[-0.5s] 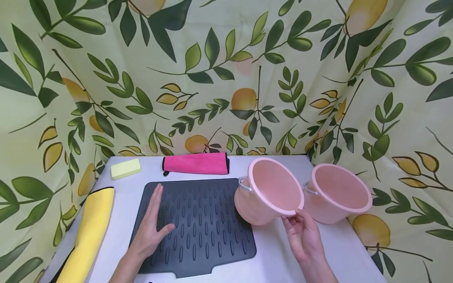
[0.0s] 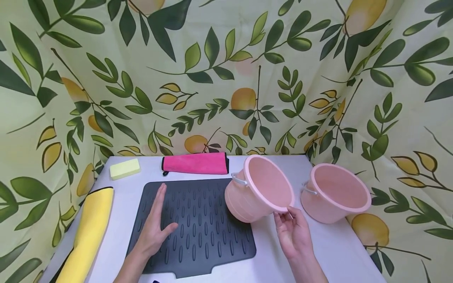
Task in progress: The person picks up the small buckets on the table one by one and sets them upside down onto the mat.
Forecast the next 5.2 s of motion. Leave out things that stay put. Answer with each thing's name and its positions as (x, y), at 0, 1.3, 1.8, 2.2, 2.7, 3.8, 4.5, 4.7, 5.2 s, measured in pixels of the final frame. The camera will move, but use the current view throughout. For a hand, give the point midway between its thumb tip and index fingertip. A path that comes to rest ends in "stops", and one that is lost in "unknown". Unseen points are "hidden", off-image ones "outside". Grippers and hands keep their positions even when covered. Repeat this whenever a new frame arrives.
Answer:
small pink bucket: (258, 189) (235, 193) (223, 196) (213, 199) (205, 199) (194, 197) (170, 198) (162, 199) (146, 198)
left hand: (173, 204) (190, 205) (194, 205) (191, 204) (183, 202) (172, 201) (146, 202) (138, 203) (120, 201)
right hand: (290, 206) (272, 207) (262, 209) (250, 213) (243, 211) (251, 211) (279, 208) (287, 209) (308, 214)

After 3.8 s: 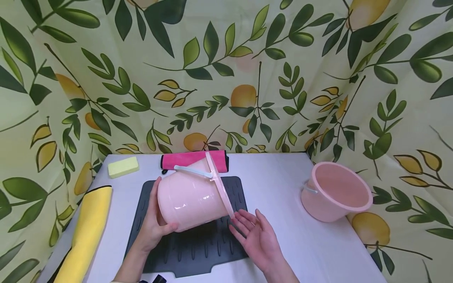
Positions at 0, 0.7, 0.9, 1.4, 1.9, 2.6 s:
small pink bucket: (193, 197) (169, 197) (161, 199) (144, 198) (132, 196) (120, 200)
left hand: (171, 201) (144, 202) (136, 203) (118, 201) (105, 199) (92, 202)
right hand: (251, 211) (279, 208) (288, 209) (309, 213) (324, 216) (327, 216)

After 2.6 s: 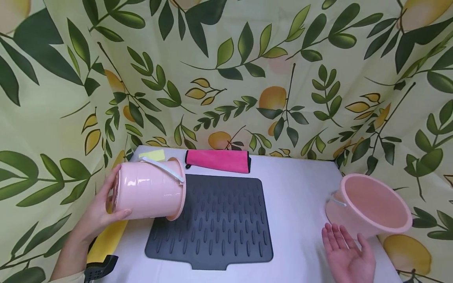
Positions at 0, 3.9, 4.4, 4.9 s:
small pink bucket: (150, 189) hidden (333, 203) (321, 202)
small pink bucket: (367, 207) hidden (332, 202) (321, 202)
left hand: (126, 188) (234, 216) (239, 213) (243, 209)

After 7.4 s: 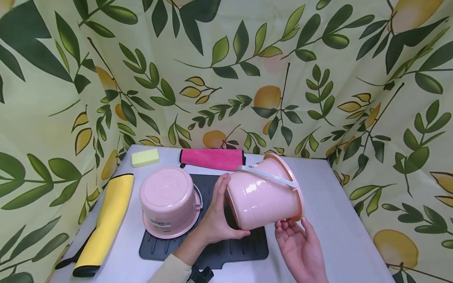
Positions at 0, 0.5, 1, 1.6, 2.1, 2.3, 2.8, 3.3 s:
small pink bucket: (265, 194) (259, 191) (249, 191) (244, 193) (240, 197) (238, 198) (233, 205) (236, 205)
small pink bucket: (265, 194) (259, 191) (249, 191) (244, 193) (240, 197) (238, 198) (233, 205) (236, 205)
left hand: (242, 205) (238, 204) (235, 204) (237, 208) (237, 209) (237, 209) (243, 210) (252, 203)
right hand: (299, 216) (310, 215) (315, 210) (323, 209) stops

